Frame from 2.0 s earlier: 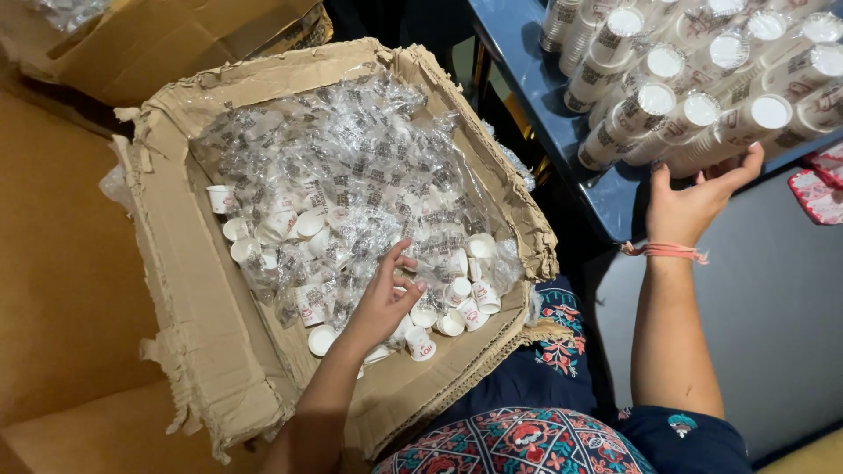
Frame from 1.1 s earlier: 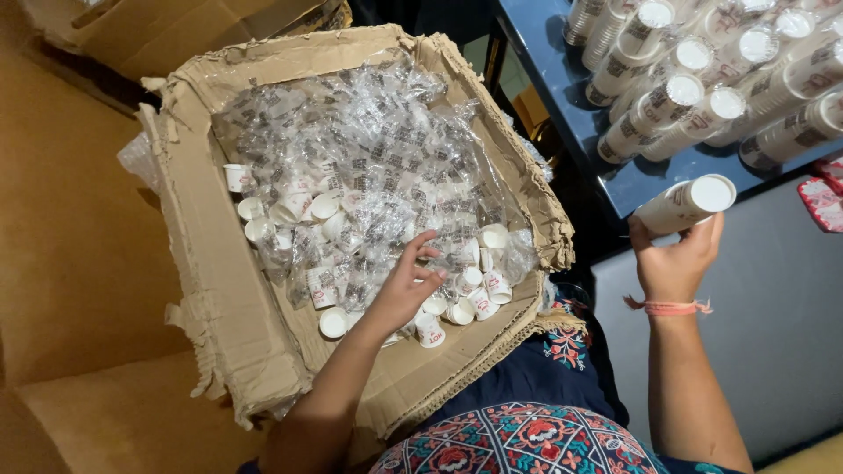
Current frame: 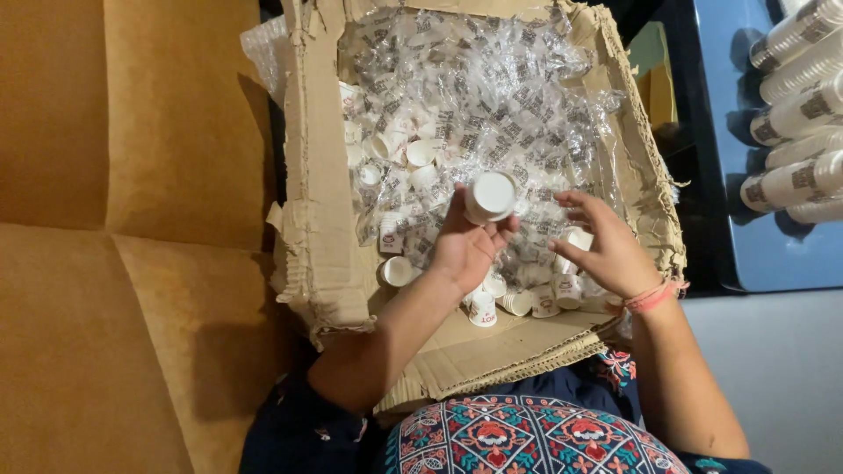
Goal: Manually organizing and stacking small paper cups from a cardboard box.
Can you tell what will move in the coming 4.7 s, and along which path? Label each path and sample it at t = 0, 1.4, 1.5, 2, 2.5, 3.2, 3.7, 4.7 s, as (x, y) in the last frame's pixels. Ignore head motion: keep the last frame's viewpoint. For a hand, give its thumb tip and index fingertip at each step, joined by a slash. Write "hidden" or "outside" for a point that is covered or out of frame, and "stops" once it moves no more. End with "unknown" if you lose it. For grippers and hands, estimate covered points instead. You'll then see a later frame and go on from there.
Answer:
stack of white paper cups: (489, 200) (497, 189) (499, 188) (492, 186) (483, 179) (480, 176) (530, 221) (641, 212)
clear printed plastic sleeve: hidden hidden (588, 164) (585, 192) (609, 206) (636, 174) (547, 176) (519, 202)
left hand: (463, 188)/(497, 188) (461, 189)/(478, 177) (465, 189)/(477, 177) (456, 187)/(477, 170) (450, 181)/(472, 164) (450, 183)/(462, 162) (493, 211)/(508, 185) (508, 218)/(496, 201)
right hand: (551, 249)/(558, 196) (584, 225)/(566, 200) (590, 220)/(580, 187) (599, 233)/(597, 211) (616, 231)/(623, 217) (634, 221)/(641, 206) (522, 269)/(563, 194) (580, 229)/(614, 210)

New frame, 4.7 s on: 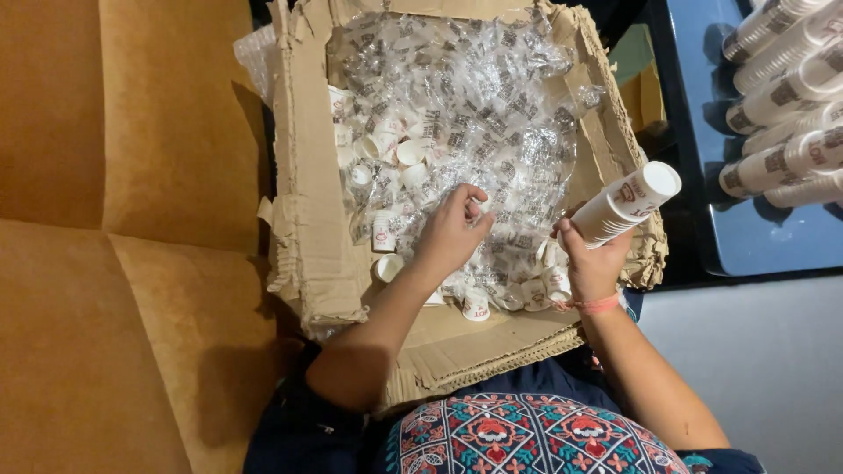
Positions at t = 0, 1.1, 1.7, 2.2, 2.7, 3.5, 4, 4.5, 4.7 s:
stack of white paper cups: (623, 205) (615, 221) (581, 232) (587, 225) (585, 234) (556, 246) (516, 239) (505, 235) (509, 233)
clear printed plastic sleeve: (507, 198) (516, 214) (491, 185) (509, 183) (493, 191) (508, 184) (497, 177) (464, 172) (471, 176)
left hand: (497, 214)/(485, 198) (494, 205)/(488, 195) (447, 175)/(434, 191) (459, 188)/(445, 191) (436, 174)/(431, 173) (505, 209)/(486, 178) (480, 198)/(473, 194) (466, 185)/(456, 186) (469, 188)/(464, 182)
right hand: (567, 223)/(599, 205) (557, 232)/(600, 206) (534, 251)/(570, 198) (547, 255)/(581, 191) (545, 260)/(574, 201) (526, 281)/(537, 208) (506, 270)/(515, 218) (506, 268)/(509, 222) (509, 264)/(517, 219)

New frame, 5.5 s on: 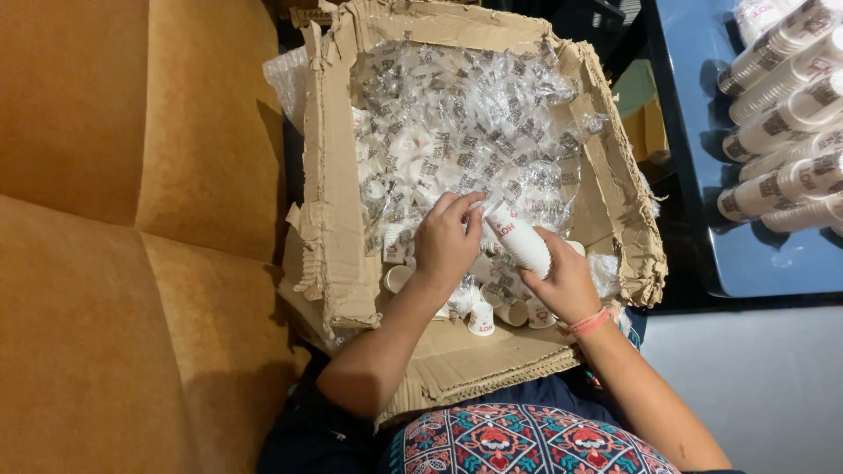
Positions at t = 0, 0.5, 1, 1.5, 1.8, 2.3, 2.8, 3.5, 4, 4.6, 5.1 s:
clear printed plastic sleeve: (454, 191) (472, 202) (479, 204) (449, 206) (444, 222) (460, 209) (480, 198) (482, 198) (502, 201) (505, 199) (500, 194)
left hand: (479, 211)/(483, 197) (493, 226)/(504, 202) (508, 234)/(520, 200) (507, 223)/(506, 226) (505, 226)/(507, 197) (521, 237)/(531, 239) (537, 265)/(546, 251) (520, 238)/(496, 191) (522, 238)/(519, 226) (507, 229)/(459, 191) (489, 218)/(528, 224)
right hand: (519, 270)/(530, 228) (520, 268)/(531, 231) (517, 269)/(534, 228) (515, 271)/(532, 226) (515, 271)/(532, 227) (512, 278)/(555, 218) (525, 272)/(546, 220) (504, 277)/(541, 229) (506, 273)/(542, 210) (517, 253)/(542, 220) (522, 264)/(546, 217)

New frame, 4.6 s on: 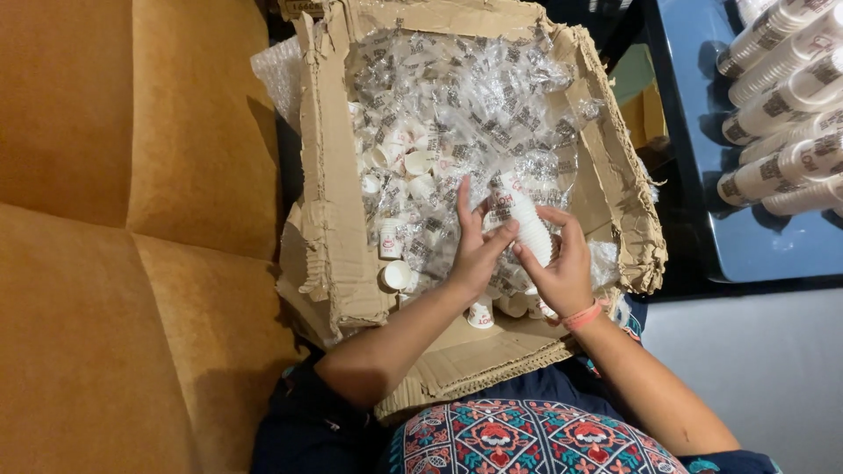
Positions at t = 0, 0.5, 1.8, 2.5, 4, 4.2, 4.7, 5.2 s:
stack of white paper cups: (522, 224) (505, 230) (501, 228) (509, 230) (568, 272) (568, 275) (555, 251) (527, 260)
clear printed plastic sleeve: (502, 191) (497, 187) (502, 197) (512, 202) (565, 270) (566, 272) (555, 251) (530, 256)
left hand: (505, 222)/(455, 184) (486, 211)/(526, 216) (474, 220)/(501, 225) (484, 219)/(517, 237) (545, 266)/(540, 288) (545, 268)/(536, 294) (533, 244)/(524, 259) (522, 237)/(508, 255)
right hand: (516, 246)/(540, 212) (521, 258)/(544, 209) (516, 258)/(516, 247) (519, 285)/(522, 266) (585, 256)/(588, 258) (587, 258)/(597, 264) (583, 248)/(599, 258) (540, 263)/(562, 265)

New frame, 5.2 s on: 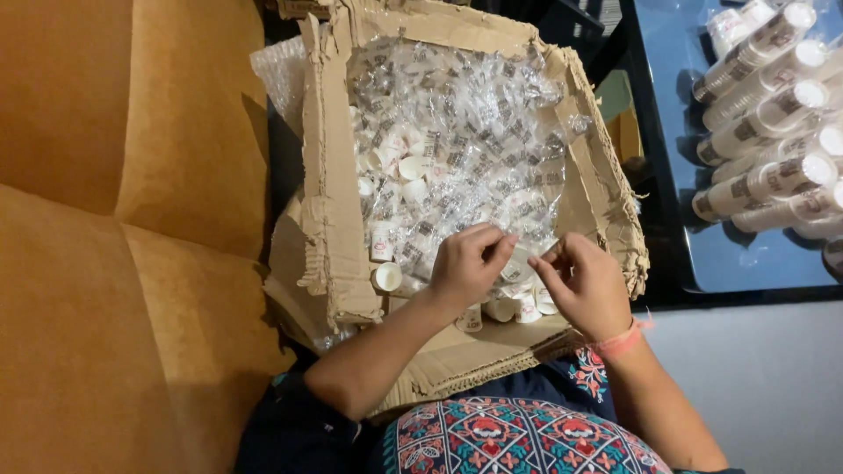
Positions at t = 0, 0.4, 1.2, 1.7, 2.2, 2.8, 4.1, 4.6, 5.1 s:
stack of white paper cups: (519, 266) (519, 259) (527, 281) (529, 281) (532, 282) (533, 282) (516, 277) stops
clear printed plastic sleeve: (522, 262) (523, 253) (527, 277) (529, 278) (532, 279) (533, 279) (517, 275) (524, 277) (524, 278)
left hand: (515, 243)/(500, 261) (511, 238)/(497, 258) (532, 275)/(511, 276) (531, 276)/(513, 278) (535, 283)/(518, 281) (536, 284)/(519, 283) (539, 297)/(529, 252) (525, 309)/(542, 246) (527, 311)/(544, 246)
right hand: (532, 269)/(553, 272) (544, 264)/(559, 266) (518, 297)/(522, 260) (519, 297)/(522, 261) (521, 293)/(525, 263) (523, 293)/(526, 266) (524, 288)/(528, 272) (530, 285)/(534, 268) (531, 285)/(533, 269)

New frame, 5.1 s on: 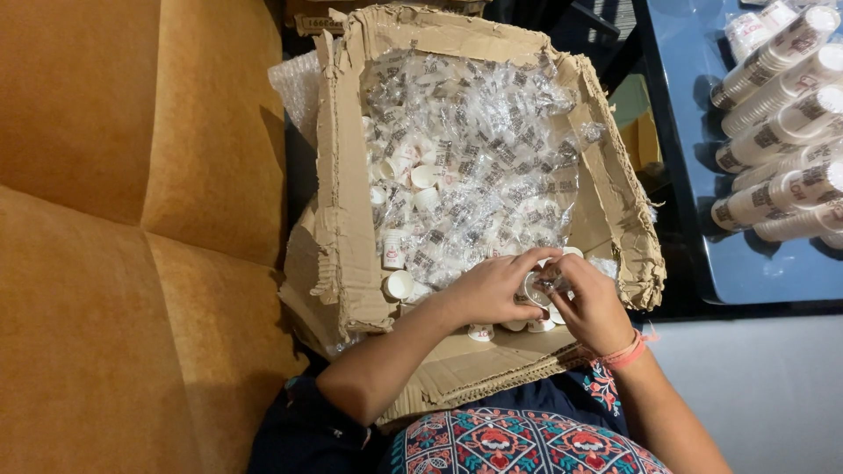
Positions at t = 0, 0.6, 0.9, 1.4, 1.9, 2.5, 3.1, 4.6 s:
stack of white paper cups: (535, 287) (531, 282) (527, 278) (530, 298) (524, 290) (565, 259) (503, 234) (837, 297)
clear printed plastic sleeve: (539, 284) (532, 279) (527, 277) (530, 297) (524, 290) (565, 259) (503, 234) (837, 297)
left hand: (541, 317)/(559, 252) (542, 306)/(552, 240) (539, 295)/(547, 232) (540, 319)/(558, 249) (534, 307)/(543, 226) (524, 264)/(529, 217) (513, 236)/(516, 223) (541, 268)/(524, 231)
right hand: (546, 291)/(547, 275) (546, 280)/(544, 263) (541, 280)/(534, 267) (538, 295)/(534, 285) (541, 304)/(526, 286) (605, 266)/(584, 262) (539, 284)/(514, 261) (743, 276)/(806, 277)

